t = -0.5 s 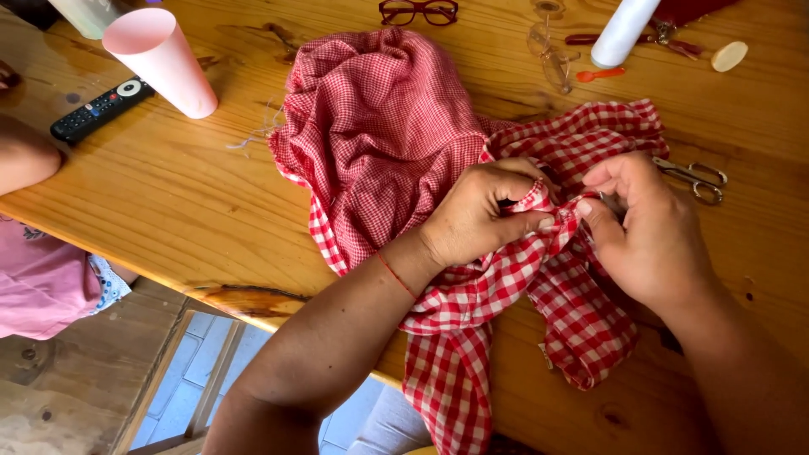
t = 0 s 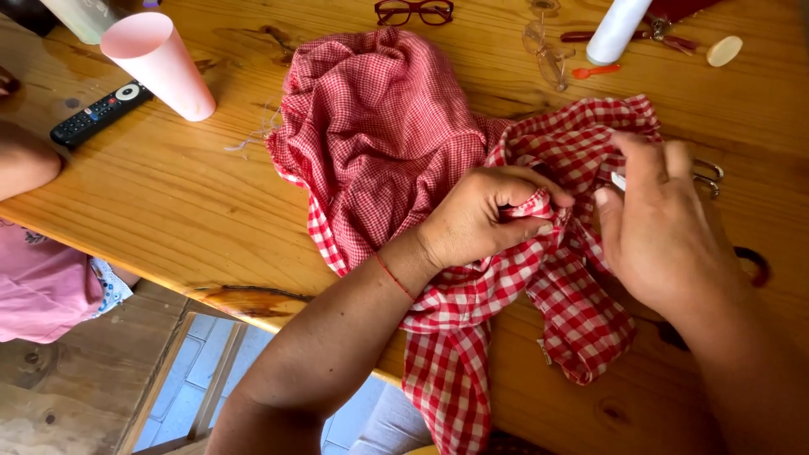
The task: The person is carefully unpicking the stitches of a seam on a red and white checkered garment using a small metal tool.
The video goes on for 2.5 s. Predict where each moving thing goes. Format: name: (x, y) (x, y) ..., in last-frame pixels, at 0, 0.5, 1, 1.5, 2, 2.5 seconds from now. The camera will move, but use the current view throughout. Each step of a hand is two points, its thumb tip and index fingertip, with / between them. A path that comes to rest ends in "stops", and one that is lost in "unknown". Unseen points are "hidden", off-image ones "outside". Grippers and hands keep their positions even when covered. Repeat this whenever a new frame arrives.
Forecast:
small metal seam-picking tool: (619, 182) (575, 196) (568, 211) stops
left hand: (552, 224)/(553, 223) (539, 210)/(532, 209) (535, 212)/(534, 209) stops
right hand: (600, 190)/(620, 133) (618, 219)/(580, 180) (578, 217)/(592, 226) (572, 214)/(595, 231) (576, 208)/(597, 226) (571, 220)/(594, 229)

